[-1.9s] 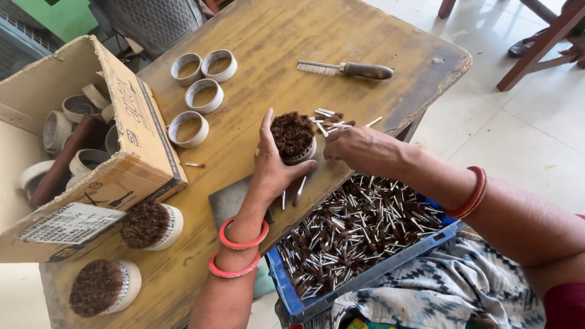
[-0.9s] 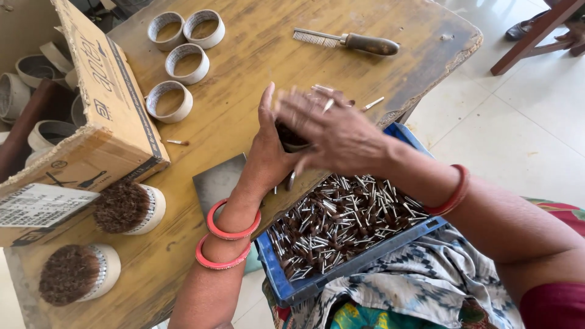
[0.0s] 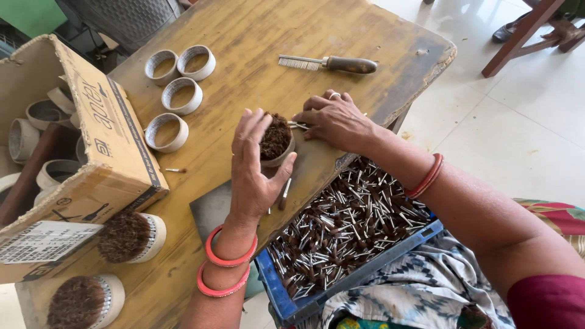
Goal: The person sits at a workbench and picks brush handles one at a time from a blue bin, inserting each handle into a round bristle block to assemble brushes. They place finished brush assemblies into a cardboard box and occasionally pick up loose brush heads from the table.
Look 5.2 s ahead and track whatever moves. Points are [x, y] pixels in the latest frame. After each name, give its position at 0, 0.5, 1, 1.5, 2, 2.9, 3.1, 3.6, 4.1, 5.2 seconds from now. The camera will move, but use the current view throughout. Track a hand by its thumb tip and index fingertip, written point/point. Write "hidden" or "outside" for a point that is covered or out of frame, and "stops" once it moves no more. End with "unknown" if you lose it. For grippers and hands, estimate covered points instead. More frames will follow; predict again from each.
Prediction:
white ring packed with brown brushes: [275, 140] [248, 139] stops
bunch of small brush heads: [298, 124] [332, 132] [335, 130] [333, 139] [310, 140] [281, 145] [288, 142] [283, 147] [258, 157] [263, 169]
left hand: [295, 154]/[260, 114] [325, 143]/[309, 108] [299, 145]/[299, 126] [315, 142]/[305, 122] [299, 138]/[296, 139] [297, 144]/[300, 138] [299, 145]/[302, 135] [295, 144]/[301, 134] [273, 154]/[277, 145] [271, 151]/[279, 148]
right hand: [305, 140]/[295, 118] [330, 141]/[317, 118] [340, 128]/[334, 122] [336, 133]/[329, 129] [333, 131]/[334, 122] [314, 129]/[315, 121] [318, 127]/[316, 120] [302, 139]/[290, 130] [309, 143]/[311, 139] [294, 170]/[277, 153]

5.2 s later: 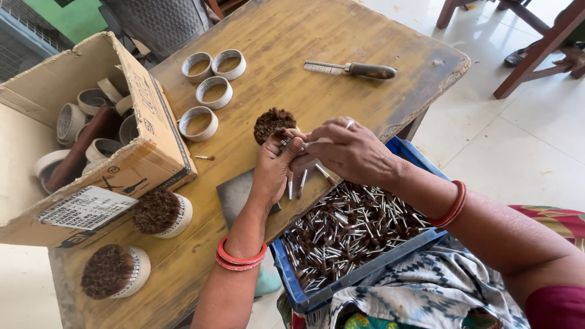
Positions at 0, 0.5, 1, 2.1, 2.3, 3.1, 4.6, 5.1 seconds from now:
white ring packed with brown brushes: [275, 127] [285, 138] [290, 141] [283, 131] [284, 130] [288, 135] [287, 132] [288, 128]
bunch of small brush heads: [294, 144] [309, 143] [302, 147] hidden hidden hidden hidden hidden
small brush head with metal ferrule: [332, 158] [332, 158] [332, 158] [332, 158] [334, 162] [296, 140] hidden hidden
small brush head with metal ferrule: [302, 184] [302, 184] [302, 184] [302, 184] [302, 184] [302, 184] [302, 184] [283, 193]
small brush head with metal ferrule: hidden hidden hidden [323, 131] [337, 150] [303, 133] hidden hidden
left hand: [297, 140]/[304, 138] [314, 150]/[284, 112] [310, 161]/[273, 109] [305, 147]/[259, 104] [307, 147]/[264, 103] [308, 158]/[272, 105] [309, 153]/[266, 102] [308, 145]/[258, 102]
right hand: [319, 158]/[304, 139] [315, 140]/[314, 134] [302, 147]/[297, 143] [332, 132]/[337, 129] [342, 151]/[345, 151] [302, 141]/[300, 132] [309, 140]/[308, 137] [300, 189]/[284, 183]

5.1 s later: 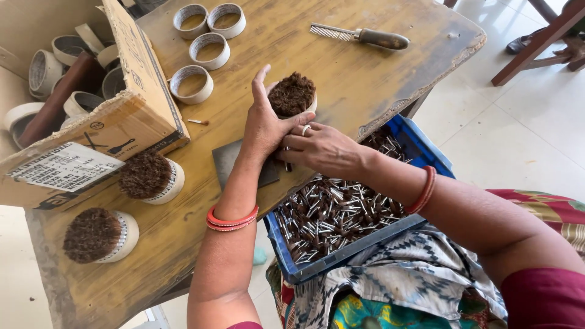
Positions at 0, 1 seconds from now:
left hand: [314, 116]/[264, 64] [316, 125]/[279, 60]
right hand: [303, 161]/[286, 154] [310, 117]/[302, 100]

